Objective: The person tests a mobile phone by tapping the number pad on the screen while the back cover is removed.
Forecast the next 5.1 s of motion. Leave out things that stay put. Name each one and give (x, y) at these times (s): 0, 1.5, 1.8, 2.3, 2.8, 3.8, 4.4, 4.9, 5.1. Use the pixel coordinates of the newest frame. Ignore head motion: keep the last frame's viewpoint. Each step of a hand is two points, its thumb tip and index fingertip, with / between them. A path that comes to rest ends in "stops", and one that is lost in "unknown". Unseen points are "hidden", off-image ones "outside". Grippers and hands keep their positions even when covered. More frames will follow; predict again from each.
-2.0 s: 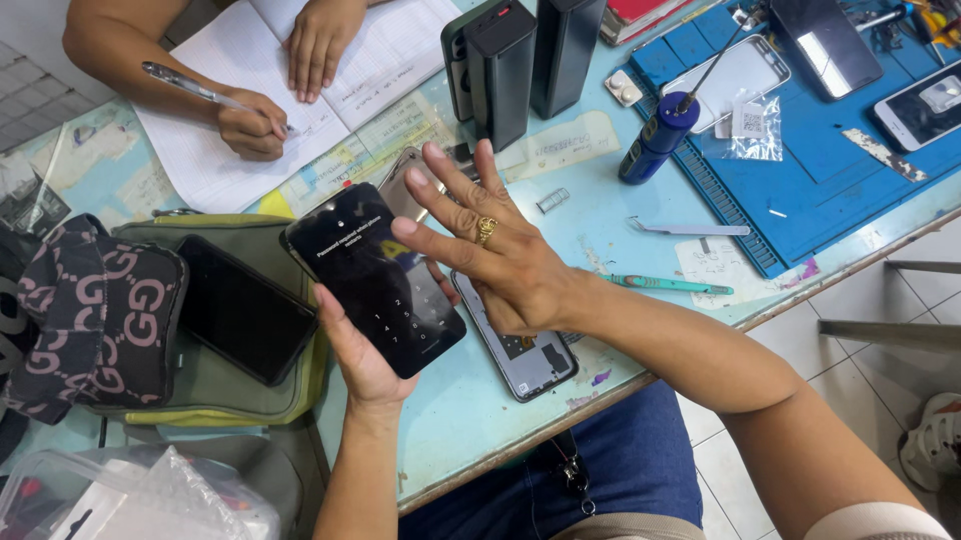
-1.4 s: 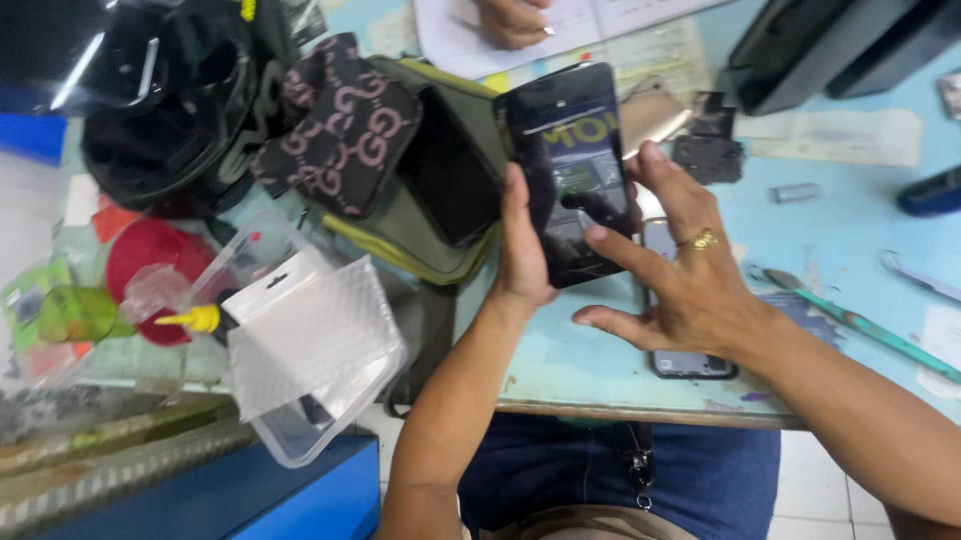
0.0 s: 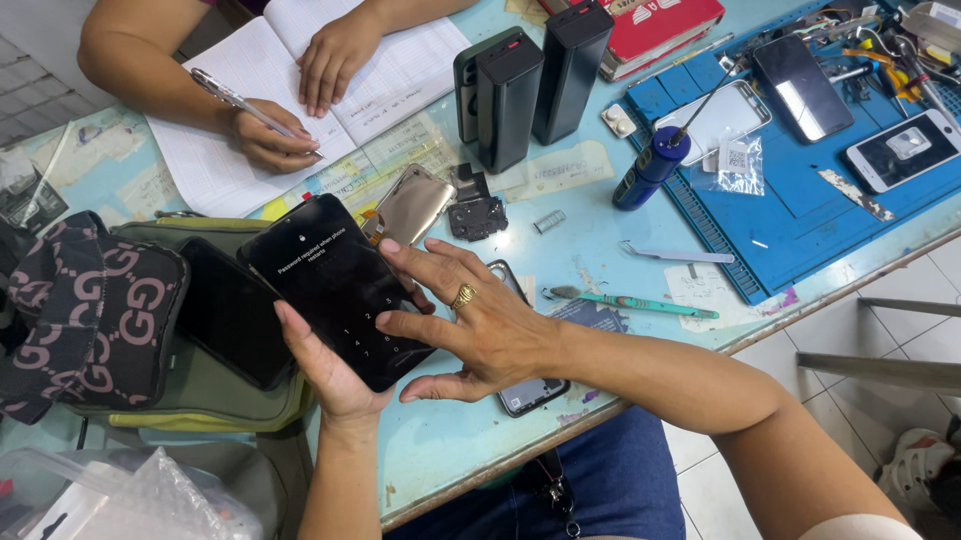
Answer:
black smartphone: (338, 291) (333, 293) (335, 299) (346, 290) (335, 304) (367, 332) (376, 344) (367, 352) (365, 353)
curved metal tweezers: (679, 255) (679, 255) (679, 255) (679, 255) (679, 255) hidden hidden (442, 353) (439, 353)
left hand: (273, 306)/(347, 247) (267, 309)/(329, 247) (267, 320)/(323, 258) (277, 311)/(340, 255) (271, 320)/(365, 262) (303, 320)/(395, 281) (315, 320)/(403, 294) (306, 325)/(396, 297) (304, 328)/(395, 297)
right hand: (408, 402)/(383, 318) (409, 405)/(383, 316) (410, 405)/(393, 316) (406, 387)/(388, 291) (426, 323)/(405, 248) (622, 252)/(616, 238) (494, 336)/(480, 329) (448, 357)/(421, 344) (444, 361)/(420, 347)

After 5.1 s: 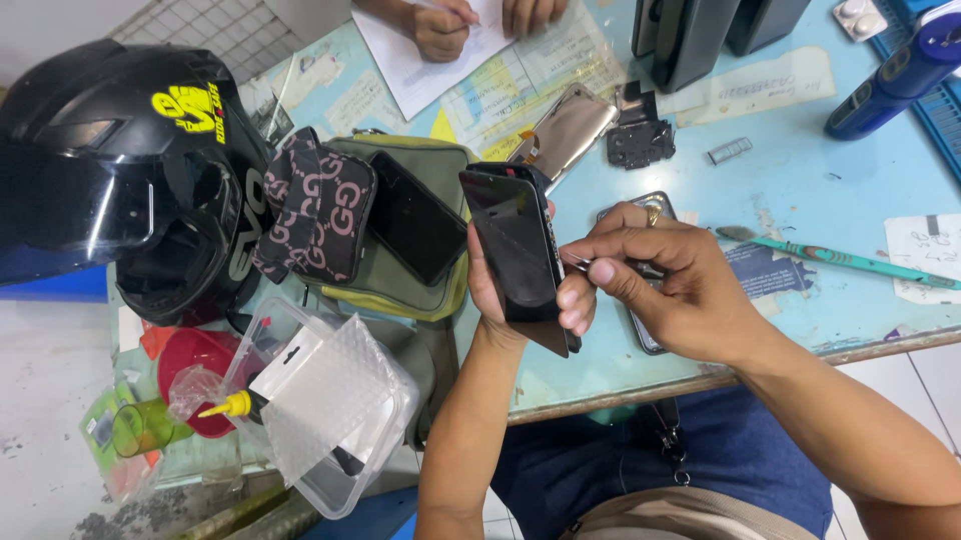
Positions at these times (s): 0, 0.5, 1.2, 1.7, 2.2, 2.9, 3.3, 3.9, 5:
black smartphone: (517, 256) (517, 255) (520, 232) (515, 212) (482, 219) (472, 228) (464, 220) (461, 211) (467, 209)
curved metal tweezers: (587, 266) (582, 265) hidden hidden (879, 196) stops
left hand: (468, 225)/(552, 205) (466, 224)/(553, 206) (456, 217)/(564, 204) (454, 207)/(560, 200) (424, 237)/(533, 202) (413, 243)/(478, 181) (405, 234)/(495, 187) (401, 235)/(500, 211) (408, 238)/(494, 198)
right hand: (591, 274)/(569, 256) (590, 271)/(566, 259) (679, 219)/(657, 205) (856, 179)/(838, 167) (632, 209)/(623, 189) (539, 250)/(513, 182) (514, 308)/(509, 231) (520, 310)/(492, 278) (519, 315)/(489, 283)

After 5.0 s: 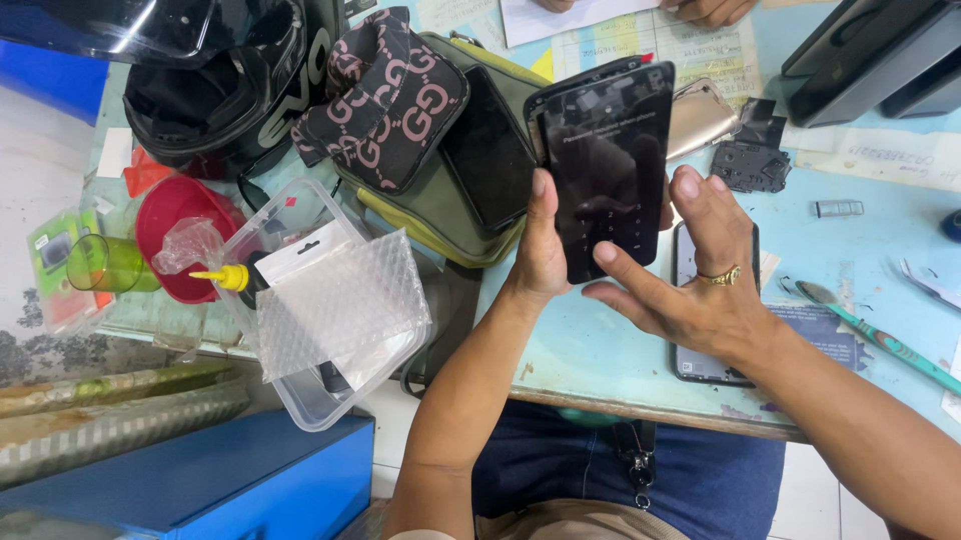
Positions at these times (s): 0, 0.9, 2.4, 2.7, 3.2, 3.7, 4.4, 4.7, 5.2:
black smartphone: (604, 170) (544, 194) (558, 172) (615, 186) (626, 192) (617, 181) (621, 188) (629, 181) (629, 175)
left hand: (530, 175)/(632, 170) (548, 236)/(570, 154) (531, 208)/(591, 150) (550, 168)/(662, 167) (561, 171)/(663, 201) (563, 168)/(649, 149) (559, 161)/(664, 161) (568, 162)/(670, 161) (565, 159)/(648, 143)
right hand: (598, 300)/(603, 256) outside (732, 217)/(740, 168) (731, 219)/(753, 170) (663, 276)/(696, 194) (696, 257)/(746, 161) (637, 294)/(710, 172) (616, 301)/(705, 184) (617, 313)/(652, 186)

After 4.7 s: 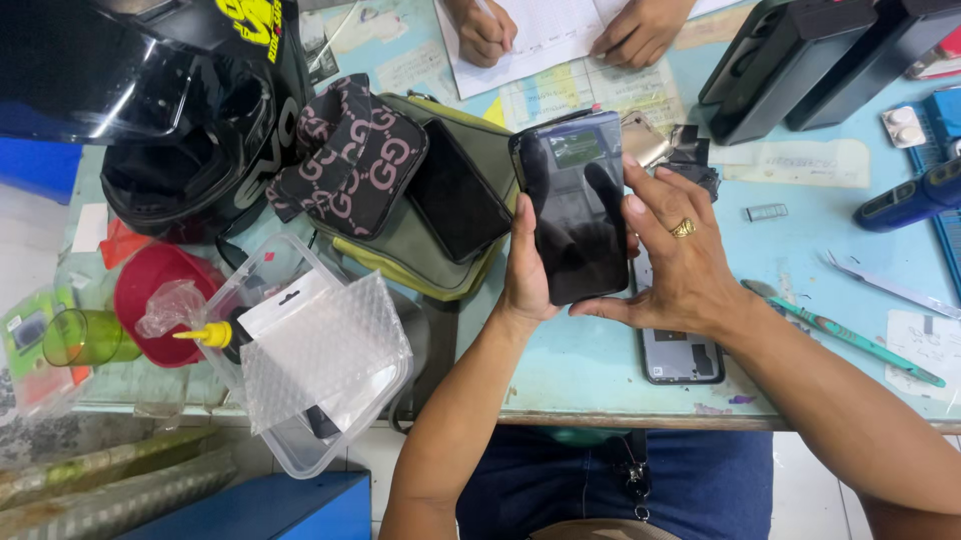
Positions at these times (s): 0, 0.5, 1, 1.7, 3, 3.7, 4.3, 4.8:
black smartphone: (572, 207) (572, 202) (547, 190) (542, 190) (567, 204) (560, 201) stops
left hand: (515, 195)/(606, 186) (512, 193)/(586, 173) (488, 185)/(582, 184) (482, 188)/(584, 186) (503, 201)/(602, 199) (497, 200)/(597, 195) (499, 198)/(584, 187) (494, 201)/(574, 182)
right hand: (576, 318)/(627, 204) (577, 328)/(588, 210) (598, 291)/(576, 287) (608, 297)/(579, 286) (595, 300)/(595, 245) (587, 300)/(590, 244) (575, 313)/(571, 261) (566, 326)/(555, 278)

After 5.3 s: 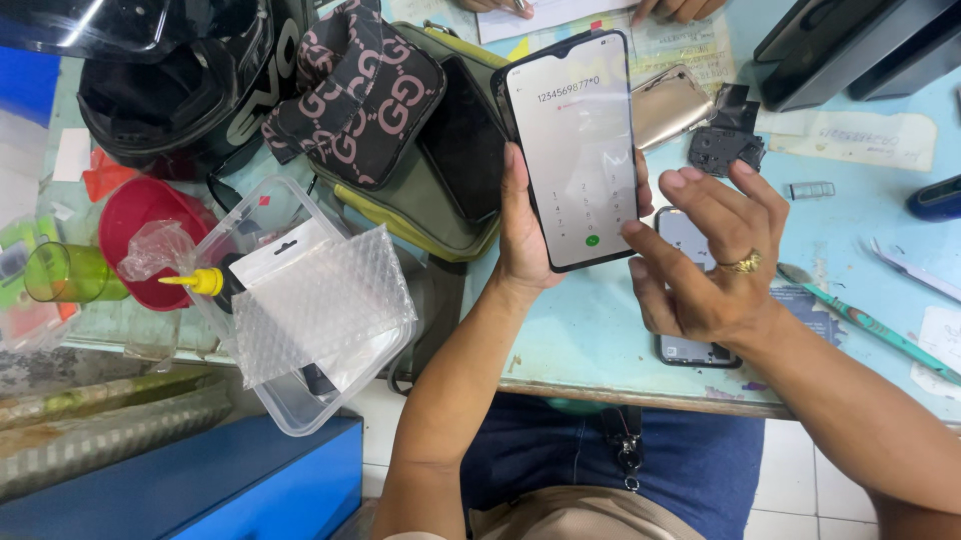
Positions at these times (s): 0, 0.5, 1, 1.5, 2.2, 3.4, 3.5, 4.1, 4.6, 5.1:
black smartphone: (571, 152) (579, 161) (612, 172) (599, 164) (600, 158) (565, 145) (565, 146) (564, 142) (593, 149) (600, 156)
left hand: (500, 150)/(621, 155) (506, 150)/(620, 164) (542, 162)/(646, 171) (527, 155)/(638, 163) (532, 160)/(618, 145) (492, 144)/(609, 137) (496, 141)/(611, 137) (496, 142)/(613, 150) (526, 140)/(629, 149) (529, 145)/(642, 149)
right hand: (635, 253)/(625, 226) (657, 240)/(648, 213) (618, 272)/(613, 216) (603, 289)/(600, 217) (594, 296)/(591, 232) (644, 265)/(616, 236) (644, 265)/(615, 234) (630, 274)/(595, 255) (595, 288)/(662, 137) (612, 286)/(662, 145)

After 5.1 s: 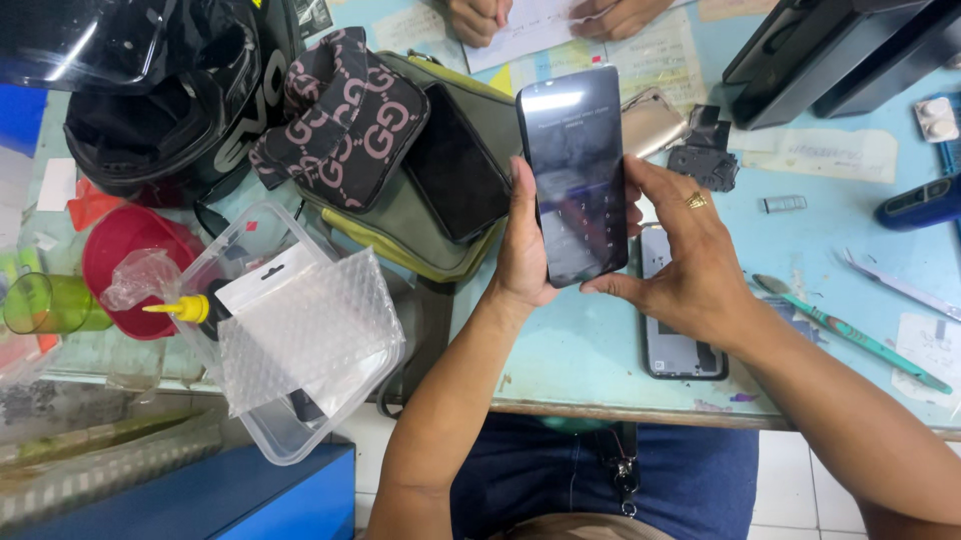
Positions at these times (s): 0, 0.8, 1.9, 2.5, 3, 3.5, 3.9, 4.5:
black smartphone: (575, 175) (560, 183) (566, 182) (557, 171) (564, 164) (571, 139) (574, 151) (547, 154)
left hand: (507, 165)/(614, 168) (495, 171)/(580, 166) (498, 163)/(604, 178) (534, 174)/(590, 160) (562, 171)/(566, 150) (495, 144)/(582, 149) (507, 162)/(612, 169) (481, 157)/(583, 159)
right hand: (591, 299)/(632, 165) (584, 296)/(612, 162) (581, 275)/(584, 190) (581, 271)/(578, 265) (582, 261)/(582, 248) (588, 265)/(581, 252) (586, 281)/(574, 254) (615, 234)/(625, 220)

